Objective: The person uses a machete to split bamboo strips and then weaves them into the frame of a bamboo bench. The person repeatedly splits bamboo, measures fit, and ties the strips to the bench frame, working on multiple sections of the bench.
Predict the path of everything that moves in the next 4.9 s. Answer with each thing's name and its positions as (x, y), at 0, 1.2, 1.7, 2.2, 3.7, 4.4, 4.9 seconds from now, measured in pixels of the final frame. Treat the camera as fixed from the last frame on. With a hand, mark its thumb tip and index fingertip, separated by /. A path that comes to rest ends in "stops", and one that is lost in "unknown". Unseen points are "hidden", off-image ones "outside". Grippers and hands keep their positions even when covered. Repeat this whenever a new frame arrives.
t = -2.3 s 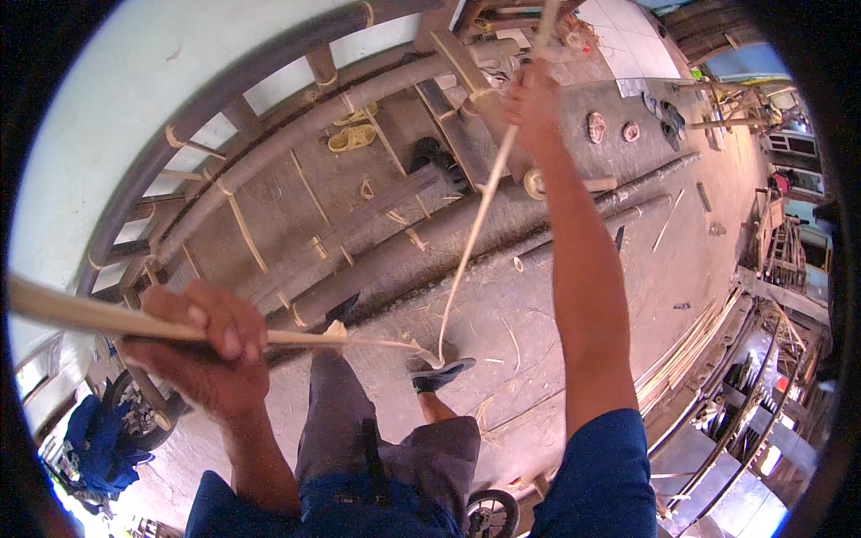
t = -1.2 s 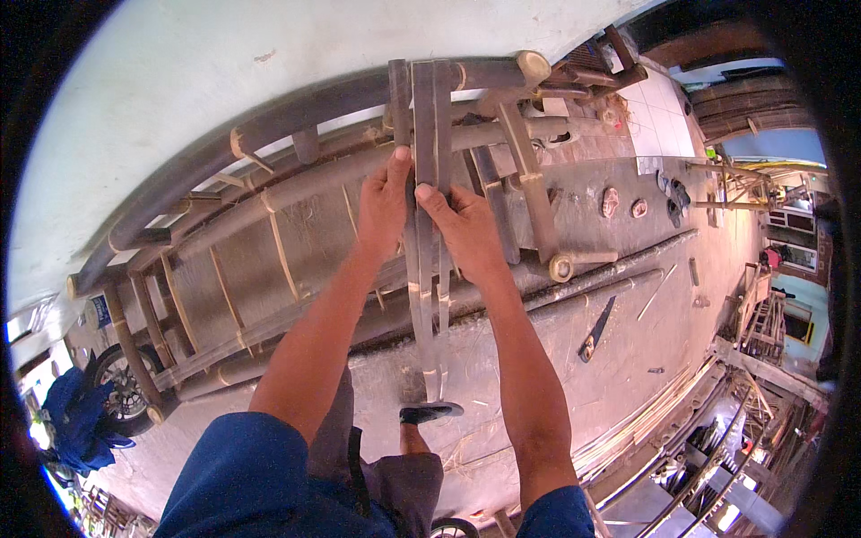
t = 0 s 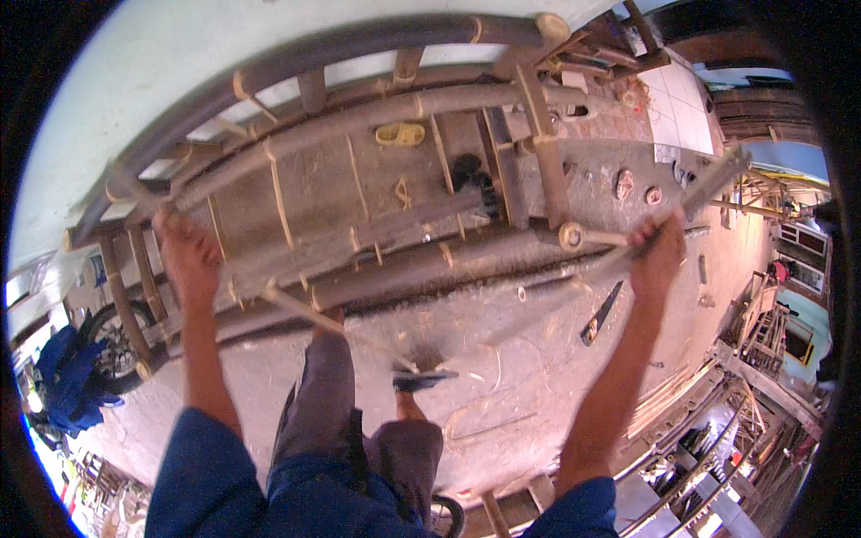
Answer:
dark bamboo slat bundle: (579, 269) (594, 378) (509, 417) (344, 293) (328, 230) (327, 241) (334, 234)
left hand: (161, 214)/(191, 225) (541, 387)/(534, 358) (631, 449)/(609, 406) (361, 311)/(337, 292) (263, 273)/(247, 265) (263, 256)/(255, 269) (270, 264)/(254, 272)
right hand: (666, 204)/(644, 215) (788, 319)/(752, 309) unknown

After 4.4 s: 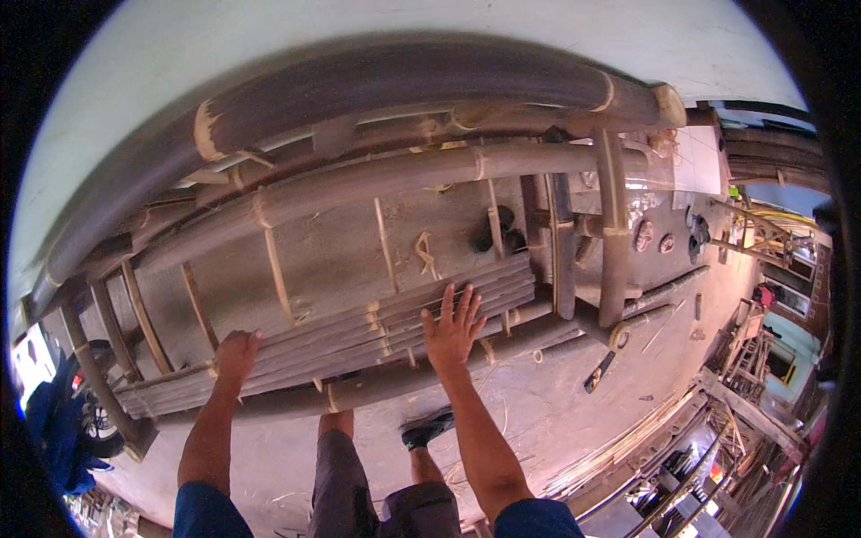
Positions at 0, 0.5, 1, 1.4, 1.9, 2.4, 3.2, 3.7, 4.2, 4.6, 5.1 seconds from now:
dark bamboo slat bundle: (343, 327) (352, 320) (341, 330) (303, 340) (301, 339) (314, 339) (352, 318) (352, 318) hidden hidden hidden
wide split bamboo section: (357, 182) (357, 182) (357, 182) (357, 182) (357, 182) (357, 182) (321, 233) (320, 207) (362, 278) (417, 193) (607, 282)
left hand: (258, 334)/(249, 344) (270, 347)/(249, 351) (268, 347)/(249, 347) (278, 335)/(260, 340) (281, 328)/(269, 338) (280, 327)/(264, 321) (284, 279)/(273, 239) (124, 415)/(89, 355) unknown
right hand: (424, 312)/(451, 286) (424, 314)/(452, 286) (425, 310)/(451, 280) (437, 304)/(461, 275) (444, 301)/(468, 273) (440, 305)/(465, 277) (426, 393)/(453, 367) (324, 387)/(350, 322) unknown

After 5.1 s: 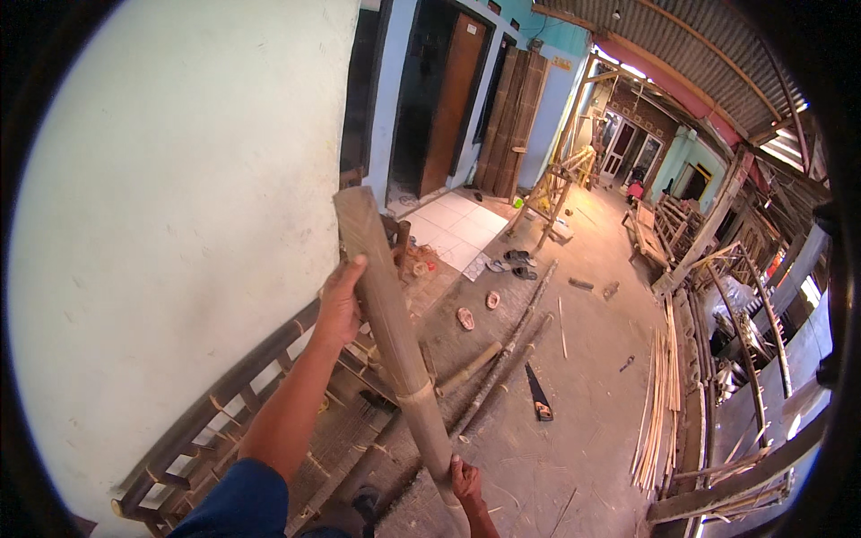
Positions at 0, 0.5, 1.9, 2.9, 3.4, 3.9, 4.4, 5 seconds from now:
wide split bamboo section: (408, 370) (423, 411) (474, 408) (329, 413) (397, 364) (387, 387) (411, 432) (411, 432)
brown split bamboo slats: hidden hidden (491, 377) (520, 397) (517, 410) (502, 394) (476, 374) (453, 388)
left hand: (354, 258)/(369, 258) (408, 328)/(410, 329) (485, 346)/(484, 353) (295, 319)/(304, 324) (393, 290)/(382, 290) (400, 324)/(398, 314) (470, 378)/(472, 365) (464, 362)/(466, 360)
right hand: (453, 458)/(451, 468) (470, 451)/(475, 446) (503, 318)/(500, 332) (517, 387)/(526, 385) (521, 361)/(528, 368) (521, 346)/(519, 359) (487, 314)/(499, 328) (471, 336)/(467, 355)

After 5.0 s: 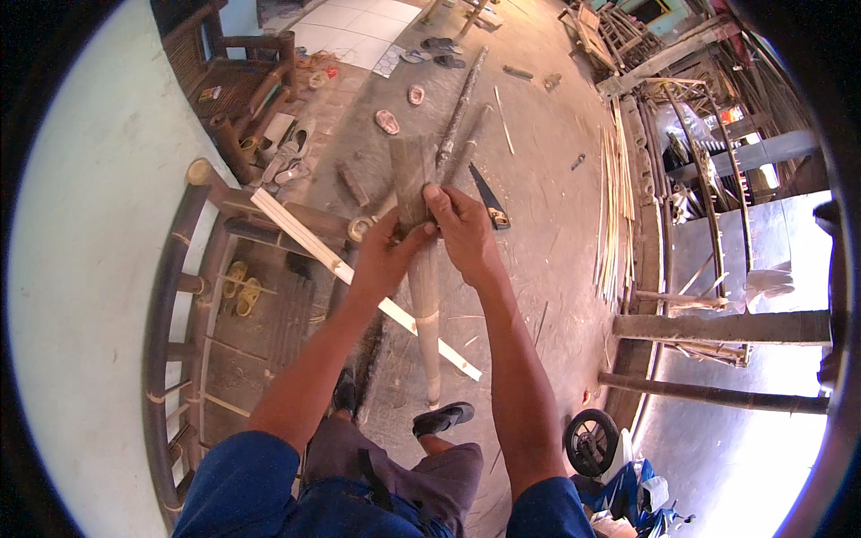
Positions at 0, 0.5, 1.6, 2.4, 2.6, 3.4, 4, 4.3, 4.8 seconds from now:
brown split bamboo slats: (422, 276) (406, 272) (395, 288) (403, 337) (387, 354) (378, 278) (365, 279) (391, 295) (485, 278)
left hand: (430, 230)/(428, 220) (390, 206)/(391, 215) (348, 228)/(363, 235) (356, 303)/(370, 309) (330, 347)/(347, 341) (353, 255)/(371, 254) (330, 261)/(351, 274) (317, 290)/(342, 304) (243, 354)/(268, 356)
right hand: (435, 187)/(429, 213) (421, 176)/(416, 201) (406, 187)/(392, 208) (455, 188)/(442, 206) (507, 168)/(494, 191) (354, 220)/(355, 234) (342, 230)/(343, 247) (381, 220)/(382, 239) (531, 196)/(518, 215)

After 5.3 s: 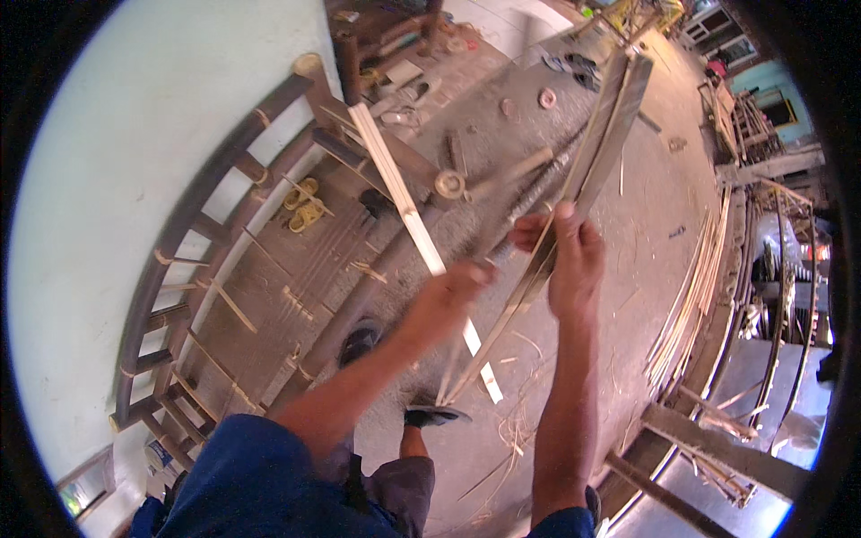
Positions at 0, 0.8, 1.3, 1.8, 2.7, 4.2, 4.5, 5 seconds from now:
wide split bamboo section: (421, 242) (421, 242) (421, 242) (421, 242) (421, 242) (391, 251) (315, 225) (317, 166)
brown split bamboo slats: (538, 269) (570, 431) (441, 463) (334, 316) (252, 313) (260, 270) (202, 257) (202, 257)
left hand: (470, 275)/(476, 276) (547, 421)/(538, 388) (595, 450)/(575, 422) (502, 296)/(470, 268) (250, 339)/(246, 344) (263, 281)/(257, 274) (262, 150)/(280, 151) (302, 103)/(320, 119)
right hand: (571, 209)/(546, 224) (825, 352)/(802, 323) unknown

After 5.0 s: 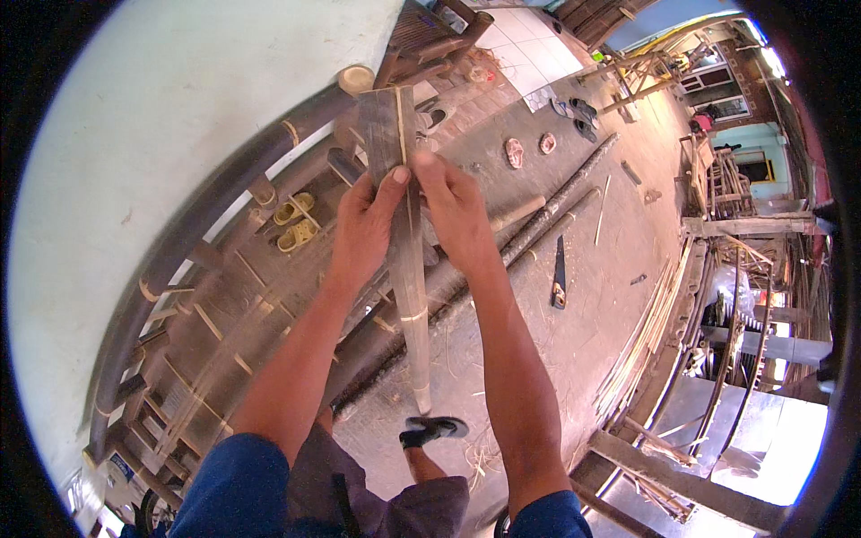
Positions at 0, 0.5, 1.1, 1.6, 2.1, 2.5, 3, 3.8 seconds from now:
wide split bamboo section: (408, 262) (385, 302) (333, 333) (299, 416) (282, 450) (317, 304) (381, 283) (375, 371)
left hand: (397, 172)/(400, 187) (344, 195)/(364, 217) (242, 283)/(296, 289) (188, 451)/(243, 424) (191, 502)/(238, 478) (274, 244)/(292, 236) (376, 263)/(385, 268) (312, 365)/(350, 358)
right hand: (420, 167)/(413, 165) (408, 162)/(395, 207) (446, 153)/(426, 195) (501, 124)/(478, 152) (525, 129)/(498, 151) (320, 239)/(335, 229) (403, 319)/(408, 313) (472, 237)/(452, 261)

